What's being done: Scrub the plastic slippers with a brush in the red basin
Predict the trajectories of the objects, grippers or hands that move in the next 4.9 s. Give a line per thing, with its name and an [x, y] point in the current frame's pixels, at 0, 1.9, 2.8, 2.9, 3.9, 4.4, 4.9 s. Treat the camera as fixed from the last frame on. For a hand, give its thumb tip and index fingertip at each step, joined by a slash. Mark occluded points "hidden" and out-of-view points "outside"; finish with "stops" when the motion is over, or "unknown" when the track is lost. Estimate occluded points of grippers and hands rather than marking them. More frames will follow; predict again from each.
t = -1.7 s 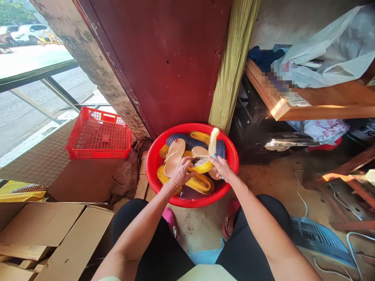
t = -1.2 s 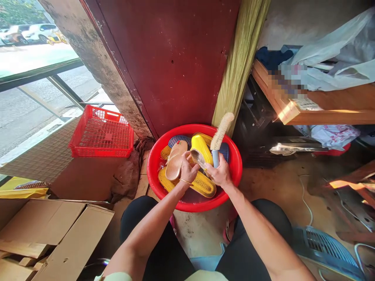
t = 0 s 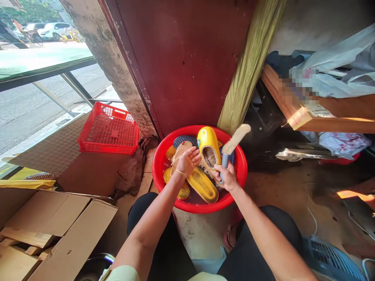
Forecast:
scrub brush with blue handle: [233, 144] hidden [228, 146] [221, 145] [201, 181] [200, 164] [203, 192]
yellow clog with green charm: [209, 148] [209, 153] hidden hidden [236, 172] stops
beige sandal with red charm: [180, 153] [180, 153] [180, 153] [180, 153] [190, 156] [196, 157] [191, 163]

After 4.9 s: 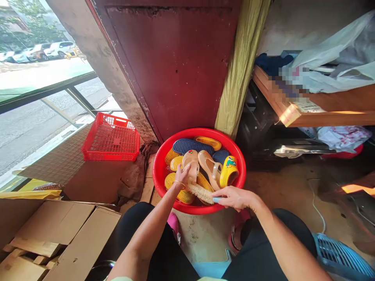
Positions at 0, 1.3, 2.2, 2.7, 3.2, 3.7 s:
scrub brush with blue handle: [202, 193] [205, 165] [202, 154] [195, 176] [190, 179] [229, 143]
beige sandal with red charm: [190, 165] [213, 155] [213, 155] [213, 155] [213, 155] hidden
yellow sandal with blue insole: [203, 183] [201, 188] [185, 172] [185, 164] [175, 156] [216, 156]
left hand: [192, 165]/[185, 165] [206, 185]/[193, 174] [182, 170]/[185, 159] [179, 159]/[189, 160] [172, 155]/[182, 156] [206, 153]/[207, 151]
right hand: [219, 201]/[209, 197] [218, 179]/[213, 169] [210, 171]/[207, 163] [202, 186]/[196, 177] [206, 195]/[196, 189] [237, 170]/[235, 157]

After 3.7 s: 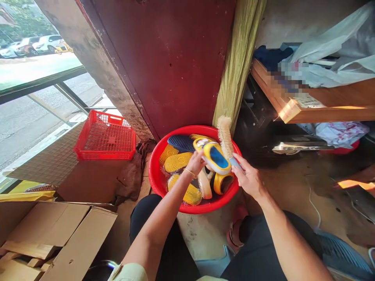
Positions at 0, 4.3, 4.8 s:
scrub brush with blue handle: [226, 140] [194, 168] [195, 179]
yellow sandal with blue insole: [212, 155] [227, 162] [227, 162]
plain yellow clog: [185, 190] [183, 163] [188, 159]
left hand: [203, 152]/[203, 149] [179, 157]/[181, 155] unknown
right hand: [234, 169]/[232, 155] [194, 179]/[189, 171] [212, 194]/[203, 186]

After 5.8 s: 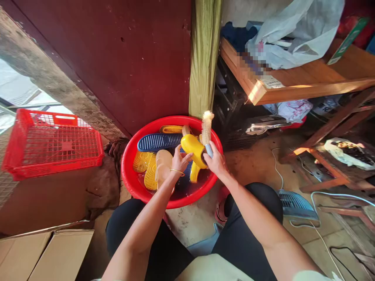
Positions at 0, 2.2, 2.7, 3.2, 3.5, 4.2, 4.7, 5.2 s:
scrub brush with blue handle: [207, 131] [174, 151] [171, 143] [185, 148] [187, 142] [188, 143] [183, 139] [168, 169]
yellow sandal with teal insole: [151, 175] [156, 157] [147, 151] [170, 158] [182, 162] [175, 161] [170, 162] [151, 155]
left hand: [195, 155]/[187, 147] [164, 165]/[155, 165] [156, 158]/[151, 153] unknown
right hand: [206, 154]/[210, 140] [193, 168]/[188, 158] [187, 167]/[182, 155] [194, 157]/[187, 158] [193, 160]/[188, 154] [189, 164]/[187, 151] [183, 168]/[184, 150] [187, 184]/[178, 176]

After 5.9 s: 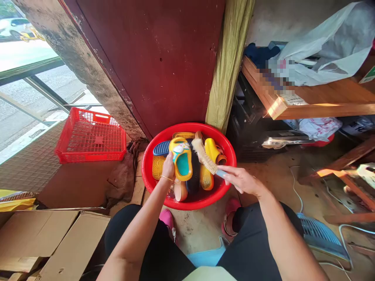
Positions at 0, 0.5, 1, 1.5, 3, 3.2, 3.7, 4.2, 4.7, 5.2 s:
scrub brush with blue handle: [206, 158] [203, 165] [202, 166] [182, 144] [207, 148] [206, 152] [193, 139] [201, 181] [195, 146] [213, 144]
yellow sandal with teal insole: [181, 158] [191, 172] stops
blue slide slipper: [162, 148] [162, 148] [175, 129] [176, 104] [190, 148] [186, 153] [186, 154] [176, 147] [180, 146] [190, 141]
left hand: [172, 153]/[178, 153] [165, 158]/[159, 154] [165, 142]/[165, 147] [158, 140]/[156, 141] [178, 153]/[177, 154] [187, 160]/[183, 156] [189, 167]/[184, 152] [180, 159]/[172, 150] [184, 164]/[179, 150] [197, 161]/[190, 149]
right hand: [223, 177]/[216, 168] [213, 182]/[209, 175] [213, 185]/[208, 174] [184, 176]/[192, 153] [203, 166]/[202, 163] [214, 178]/[211, 168] [201, 163]/[199, 158] [221, 200]/[213, 193] [206, 165]/[203, 157] [221, 169]/[219, 158]

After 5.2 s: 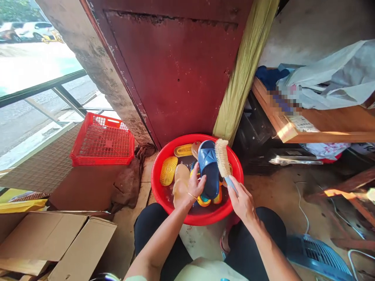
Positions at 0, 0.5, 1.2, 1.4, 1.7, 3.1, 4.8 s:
scrub brush with blue handle: [223, 162] [217, 160] [216, 164] [216, 164] [215, 166] [200, 160] [194, 210]
blue slide slipper: [209, 168] [219, 172] [220, 179] stops
yellow sandal with teal insole: [168, 170] [168, 170] [170, 163] [171, 163] [171, 161] [187, 179] [187, 172]
left hand: [206, 176]/[199, 163] [214, 180]/[211, 167] [173, 178]/[168, 167] [174, 177]/[170, 167] [167, 170]/[167, 162] [182, 181]/[184, 170] [184, 172]/[182, 168]
right hand: [230, 188]/[228, 176] [223, 175]/[221, 168] [221, 184]/[219, 175] [222, 184]/[220, 174] [221, 188]/[219, 177] [208, 181]/[204, 173] [209, 225]/[201, 217]

